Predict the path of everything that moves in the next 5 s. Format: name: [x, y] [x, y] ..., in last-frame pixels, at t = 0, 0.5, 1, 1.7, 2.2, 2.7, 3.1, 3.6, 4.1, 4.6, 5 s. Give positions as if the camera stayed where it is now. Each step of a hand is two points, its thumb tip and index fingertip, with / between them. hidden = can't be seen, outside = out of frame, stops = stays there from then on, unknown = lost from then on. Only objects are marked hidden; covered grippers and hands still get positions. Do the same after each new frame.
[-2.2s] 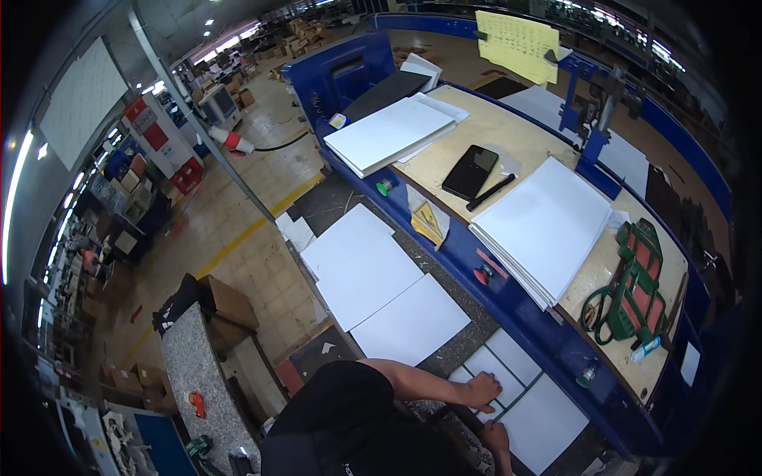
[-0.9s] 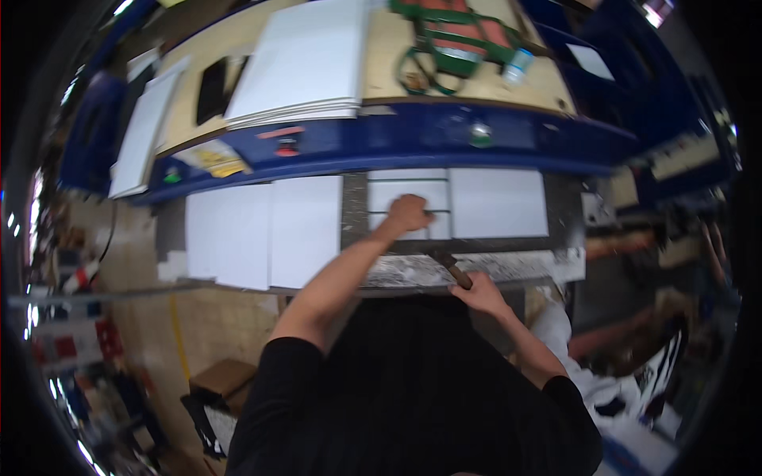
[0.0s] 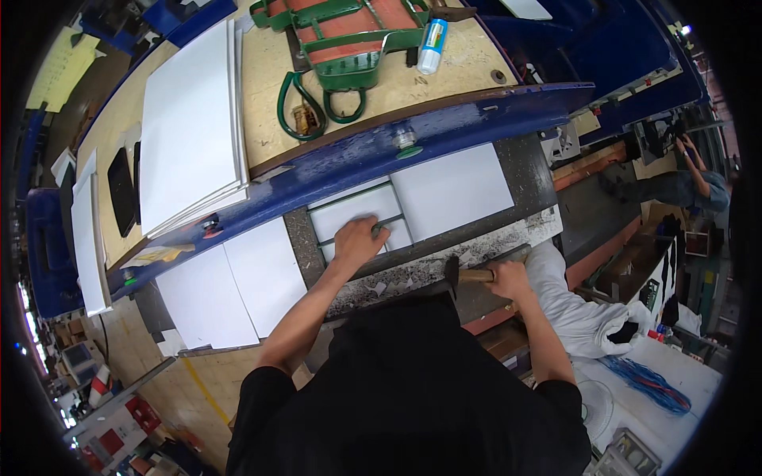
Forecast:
wooden-handled hammer: [469, 275] [473, 254] stops
green metal grid cutting die: [360, 223] [362, 224] [347, 248] [286, 296] [284, 299] [276, 297] [308, 277] [451, 190] [443, 189] [453, 186] [451, 188]
stack of white sheets: [360, 223] [360, 223] [345, 250] [285, 302] [284, 303] stops
left hand: [387, 230]/[375, 225] [389, 228]/[373, 232] [379, 260]/[359, 264] [317, 329]/[301, 329] [315, 329]/[298, 328] [309, 333]/[292, 334] [345, 304]/[326, 308] [457, 231]/[437, 223] [400, 225]/[388, 231] [402, 219]/[393, 219] [404, 228]/[393, 230]
right hand: [484, 282]/[491, 273] [491, 252]/[492, 231] [459, 237]/[460, 226] [277, 286]/[263, 253] [269, 278]/[267, 261] [263, 275]/[270, 260] [297, 266]/[288, 247] [497, 210]/[498, 195] [493, 170]/[496, 162] [505, 179]/[507, 174] [504, 184]/[505, 177]

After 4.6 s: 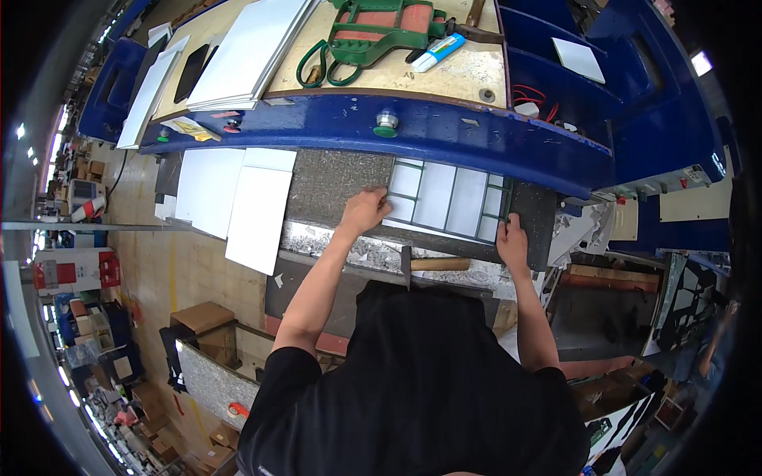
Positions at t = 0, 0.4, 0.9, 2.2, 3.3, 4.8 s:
left hand: [388, 204]/[380, 200] [386, 213]/[376, 210] [385, 210]/[375, 208] [388, 228]/[386, 222] stops

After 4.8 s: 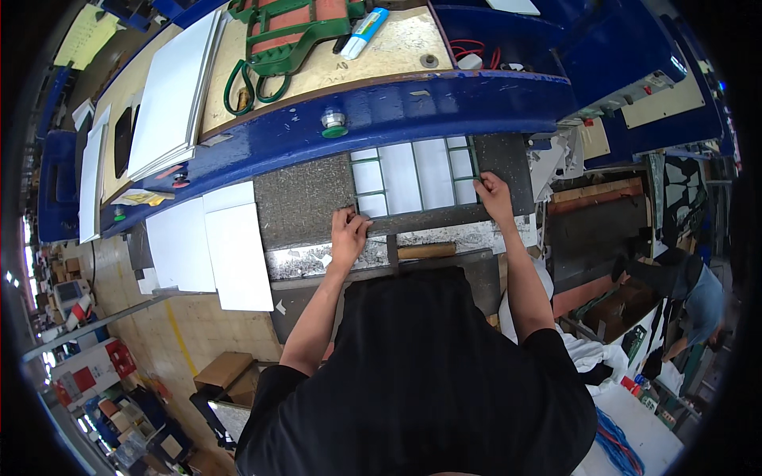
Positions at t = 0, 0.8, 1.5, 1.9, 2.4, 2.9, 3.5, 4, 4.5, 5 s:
green metal grid cutting die: [416, 177] [417, 158] [417, 158] [417, 158] [417, 158] [417, 158] [417, 175] [441, 181] [469, 203] [464, 199]
left hand: [368, 223]/[365, 219] [360, 235]/[352, 219] [347, 203]/[342, 211] [342, 197]/[337, 204] [339, 196]/[335, 201] [355, 226]/[349, 233] [392, 185]/[381, 193] [400, 192]/[391, 205] [375, 195]/[350, 183] [380, 187]/[356, 187]
right hand: [475, 182]/[476, 181] [483, 174]/[488, 171] [308, 146]/[325, 158] [438, 196]/[443, 181] [441, 203]/[451, 186] [453, 219]/[455, 214] [413, 193]/[422, 199] [426, 201]/[434, 212] [470, 214]/[474, 221] [466, 210]/[471, 221]

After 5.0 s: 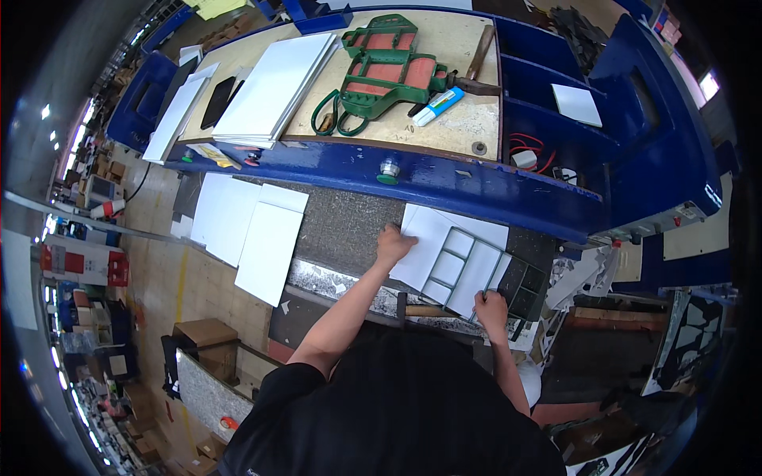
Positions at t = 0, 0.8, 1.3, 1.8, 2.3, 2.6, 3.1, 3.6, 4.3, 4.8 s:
green metal grid cutting die: [479, 278] [449, 259] [438, 257] stops
stack of white sheets: [269, 252] [269, 252] [269, 252] [269, 252] [269, 252] [269, 252] [269, 252] [277, 250] [253, 254] [261, 235]
stack of white sheets: [446, 256] [306, 237] [285, 229] [291, 229] [298, 237] [265, 220] [265, 94] [270, 90] stops
stack of white sheets: [221, 217] [221, 217] [221, 217] [221, 217] [221, 217] [221, 217] [221, 217] [221, 217] [221, 217] [168, 201]
left hand: [416, 241]/[396, 232] [286, 233]/[280, 228] [267, 231]/[269, 225] [278, 235]/[269, 218] [281, 239]/[277, 228] [247, 226]/[253, 211] [248, 130]/[270, 152] [278, 245]/[256, 232] [223, 292]/[235, 289] [197, 236]/[195, 236]
right hand: [481, 291]/[482, 302] [461, 273]/[469, 282] [352, 249]/[371, 229] [342, 247]/[351, 239] [334, 245]/[345, 241] [301, 206]/[317, 193] [398, 203]/[390, 208] [346, 283]/[345, 288] [275, 245]/[277, 249] [267, 249]/[274, 255]

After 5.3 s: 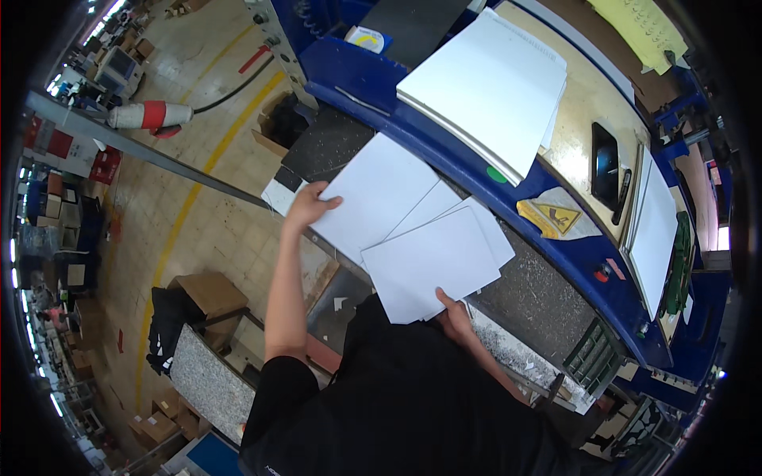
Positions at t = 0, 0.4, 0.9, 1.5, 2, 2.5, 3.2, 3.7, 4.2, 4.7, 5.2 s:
stack of white sheets: [429, 264] [424, 256] [404, 242] [344, 211] [421, 227] [436, 232] [427, 229] [517, 55] [493, 66] [502, 73] [493, 76]
stack of white sheets: [483, 236] [476, 226] [446, 225] [371, 204] [424, 226] [434, 232] [427, 225] [506, 58] hidden hidden hidden
stack of white sheets: [374, 193] [328, 211] [410, 236] [367, 205] [423, 226] [434, 232] [427, 227] [511, 57] [486, 65] [495, 72] [490, 76]
left hand: [340, 202]/[333, 195] [292, 213]/[298, 202] [330, 235]/[317, 232] [262, 234]/[232, 218] [405, 223]/[406, 183] [394, 216]/[381, 177] [377, 200]/[370, 183] [442, 99]/[448, 116] [397, 62]/[383, 98] [456, 36]/[453, 17] [492, 126]/[501, 105]
right hand: [439, 288]/[433, 285] [431, 280]/[425, 275] [422, 261]/[427, 253] [404, 232]/[412, 218] [446, 244]/[459, 233] [462, 287]/[509, 241] [469, 244]/[485, 244] outside [509, 31]/[542, 31] [577, 103]/[577, 101] [524, 26]/[537, 38]

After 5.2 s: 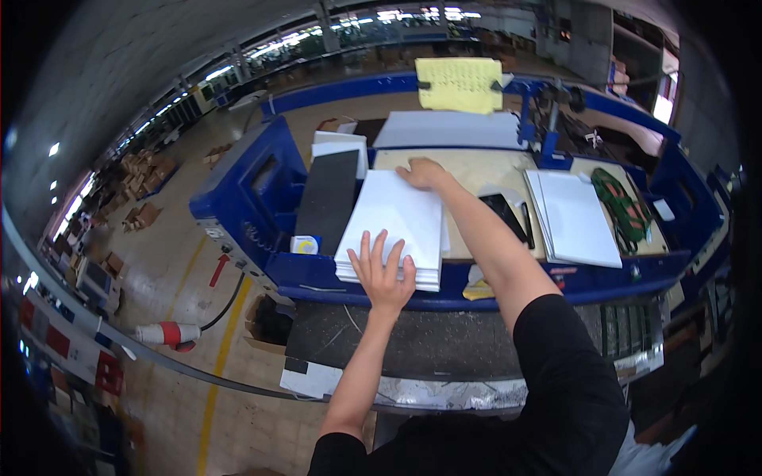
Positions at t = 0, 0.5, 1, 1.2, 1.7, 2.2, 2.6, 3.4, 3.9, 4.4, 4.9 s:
green metal grid cutting die: [627, 330] [627, 330] [627, 330] [632, 325] [625, 326] [622, 330] [624, 329] [639, 368] [639, 364] [615, 354] [510, 346]
large notched white sheet: hidden hidden hidden hidden hidden hidden hidden [548, 320] [545, 328] [534, 328] [476, 329]
left hand: [405, 262]/[402, 246] [391, 267]/[390, 253] [487, 313]/[497, 310] [492, 285]/[501, 279] [483, 274]/[492, 268] [482, 282]/[483, 276] [503, 278]/[498, 273] [484, 330]/[466, 325] [482, 343]/[466, 337] [483, 345]/[477, 349] [351, 348]/[344, 346]
right hand: [397, 169]/[412, 168] [385, 172]/[402, 166] [592, 357]/[586, 360] [610, 349]/[612, 350] [619, 334]/[624, 332] [619, 332]/[621, 335] [623, 330]/[622, 336] [640, 371]/[636, 376] [639, 365]/[635, 370] [624, 355]/[618, 360] [520, 341]/[519, 344]

